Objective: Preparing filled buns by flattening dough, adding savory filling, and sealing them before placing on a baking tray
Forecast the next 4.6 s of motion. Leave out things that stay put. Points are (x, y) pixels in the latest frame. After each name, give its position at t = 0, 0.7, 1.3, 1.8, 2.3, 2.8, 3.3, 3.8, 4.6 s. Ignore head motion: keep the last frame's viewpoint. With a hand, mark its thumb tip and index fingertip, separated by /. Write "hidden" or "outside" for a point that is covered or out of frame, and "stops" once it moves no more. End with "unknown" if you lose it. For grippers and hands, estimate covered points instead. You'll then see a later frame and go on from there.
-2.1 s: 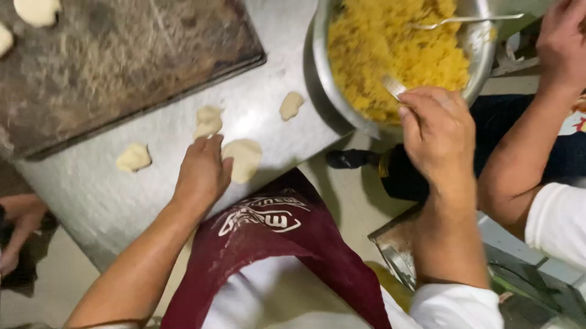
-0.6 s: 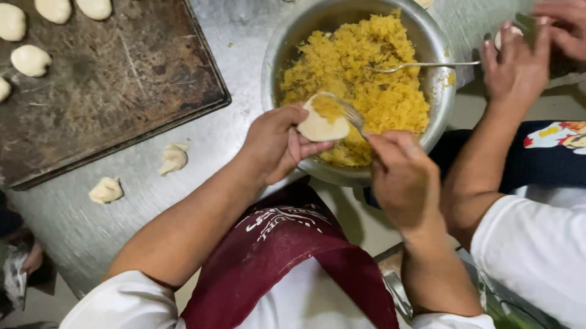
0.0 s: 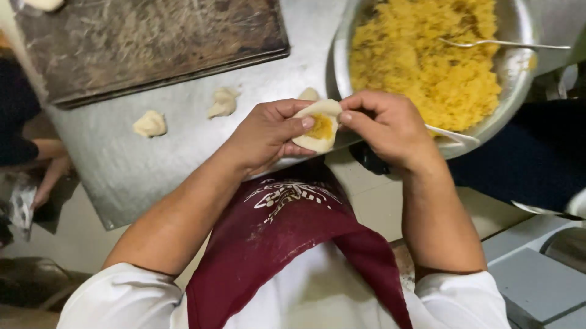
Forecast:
flattened dough piece: (318, 126) (277, 144) (276, 137) (280, 145) (282, 148) outside hidden hidden hidden
pale dough piece: (223, 102) (223, 102) (223, 102) (223, 102) (223, 102) (223, 102) (225, 112) (248, 130) (264, 146)
metal fork: (444, 133) (444, 133) (444, 133) (444, 133) (444, 133) (444, 133) (444, 133) (444, 133) (407, 115)
left hand: (312, 122)/(319, 108) (270, 144)/(266, 139) (270, 142)/(268, 116) (109, 135)/(86, 115) (10, 102)/(16, 101) outside (151, 147)/(153, 135) (246, 164)/(247, 145) (247, 136)/(248, 133)
right hand: (342, 115)/(337, 112) (275, 146)/(274, 142) (277, 130)/(261, 104) (271, 145)/(269, 114) (271, 151)/(279, 125) outside (221, 110)/(213, 107) (242, 102)/(239, 83) (423, 124)/(423, 124)

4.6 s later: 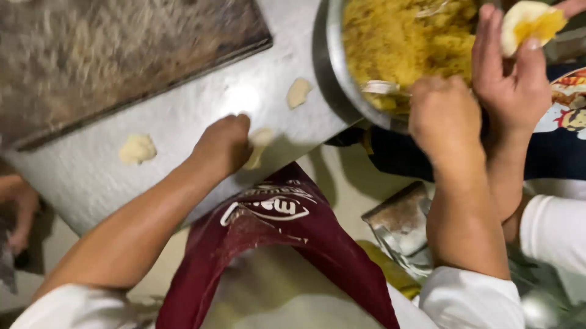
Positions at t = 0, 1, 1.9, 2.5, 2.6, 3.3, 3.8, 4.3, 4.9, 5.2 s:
pale dough piece: (259, 146) (167, 97) (403, 53) (313, 93) (293, 98) (204, 118) (249, 128) (236, 134) (223, 134) (223, 134)
metal fork: (399, 90) (394, 113) (422, 95) (439, 87) stops
left hand: (242, 141)/(241, 137) (166, 97)/(177, 82) (407, 37)/(400, 44) (315, 93)/(304, 70) (290, 94)/(283, 73) (219, 142)/(197, 80) (253, 132)/(249, 127) (232, 138)/(212, 111) (189, 147)/(166, 118) (116, 159)/(107, 138)
right hand: (421, 99)/(421, 99) (412, 123)/(401, 110) (456, 134)/(452, 127) (336, 65)/(325, 69) (317, 70)/(302, 51) (221, 122)/(208, 109) (258, 129)/(249, 130) (243, 128)/(229, 108) (194, 116)/(190, 98) (254, 75)/(245, 71)

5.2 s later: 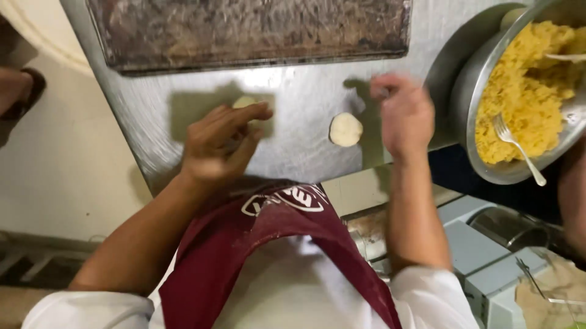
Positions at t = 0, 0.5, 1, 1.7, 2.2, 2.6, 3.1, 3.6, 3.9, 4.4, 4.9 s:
pale dough piece: (345, 130) outside hidden hidden hidden outside stops
pale dough piece: (405, 110) (405, 110) (396, 117) (383, 127) (382, 142) (360, 139) (346, 104) (345, 106) (370, 102) (472, 117) (470, 116)
metal fork: (518, 149) (518, 149) (518, 149) (518, 149) (518, 149) (497, 137) (515, 129) (489, 123) (471, 138) (515, 142) (516, 149)
left hand: (260, 131)/(268, 110) (167, 73)/(170, 57) (253, 52)/(261, 30) (388, 151)/(402, 138) (383, 155)/(404, 128) (372, 147)/(372, 131) (376, 117)/(370, 106) (379, 115)/(377, 102) (412, 117)/(407, 101) (523, 130)/(521, 117) (532, 109)/(542, 118)
right hand: (385, 84)/(377, 76) outside (393, 79)/(391, 67) (420, 130)/(412, 122) (456, 153)/(446, 121) (513, 150)/(513, 152) (542, 155)/(536, 148) (509, 154)/(504, 157) (499, 158)/(496, 162) (538, 165)/(547, 159) (556, 167)/(567, 155)

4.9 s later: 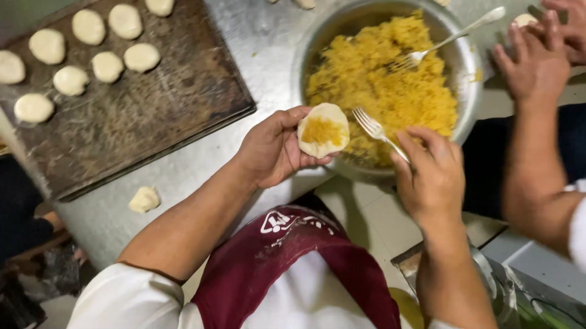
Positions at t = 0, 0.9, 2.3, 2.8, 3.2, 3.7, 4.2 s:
pale dough piece: (323, 130) (269, 173) (270, 184) (176, 42) stops
pale dough piece: (144, 199) (144, 199) (144, 199) (144, 199) (130, 206) (210, 192) (201, 200)
left hand: (300, 114)/(325, 115) (252, 179)/(248, 166) (69, 183)/(60, 170) (35, 206)/(23, 194) (87, 236)/(81, 227) (233, 214)/(222, 194) (229, 231)/(217, 204)
right hand: (392, 149)/(399, 133) (259, 175)/(252, 174) (239, 191)/(241, 182) (115, 77)/(91, 63) (143, 202)/(137, 201) (210, 168)/(199, 156) (195, 166)/(195, 176)

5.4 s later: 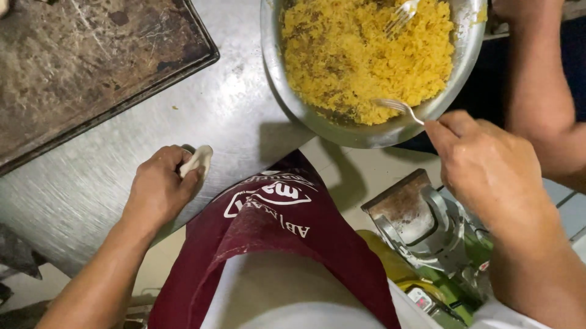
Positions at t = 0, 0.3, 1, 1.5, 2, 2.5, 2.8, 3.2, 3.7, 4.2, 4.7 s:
pale dough piece: (196, 162) (162, 152) (182, 132) (258, 101) (337, 77) (241, 144) (154, 152) (188, 159) (210, 154) (197, 154) (232, 149)
metal fork: (410, 112) (379, 126) (345, 110) (377, 122) (368, 111) (386, 109) stops
left hand: (198, 168)/(191, 166) (159, 162)/(165, 144) (175, 139)/(178, 125) (247, 106)/(248, 88) (317, 80)/(328, 64) (218, 138)/(242, 115) (158, 163)/(164, 113) (202, 164)/(193, 147) (222, 162)/(196, 120) (176, 173)/(159, 137) outside
right hand: (453, 149)/(427, 121) (416, 165)/(394, 135) (359, 142)/(347, 124) (400, 146)/(390, 125) (396, 150)/(384, 139) (267, 125)/(255, 110) (168, 179)/(151, 156) (207, 157)/(198, 150) (224, 143)/(205, 112) (171, 129)/(174, 95) (218, 162)/(211, 135)

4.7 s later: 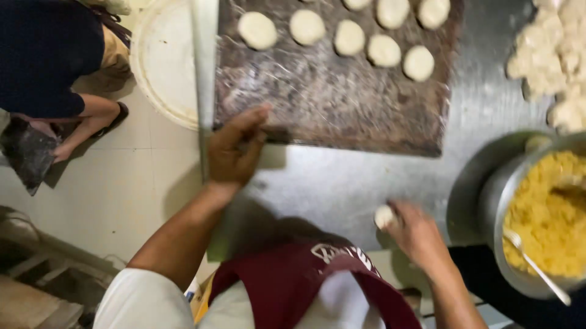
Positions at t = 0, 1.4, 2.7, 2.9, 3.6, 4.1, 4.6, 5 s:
pale dough piece: (385, 217) hidden hidden hidden hidden (339, 131) stops
metal fork: (535, 265) (528, 248) (536, 229) (570, 236) outside (525, 248) (538, 233) (550, 215)
left hand: (261, 131)/(264, 114) (477, 245)/(510, 246) (497, 248)/(484, 229) (503, 252)/(487, 234) (490, 248)/(493, 233) (503, 251)/(491, 233) (514, 252)/(496, 235) (505, 251)/(494, 236)
right hand: (387, 226)/(390, 202) (528, 267)/(532, 264) (535, 236)/(530, 229) (562, 252)/(558, 243) outside/(578, 292) (525, 258)/(512, 251) (534, 256)/(530, 251) (544, 241)/(536, 226)

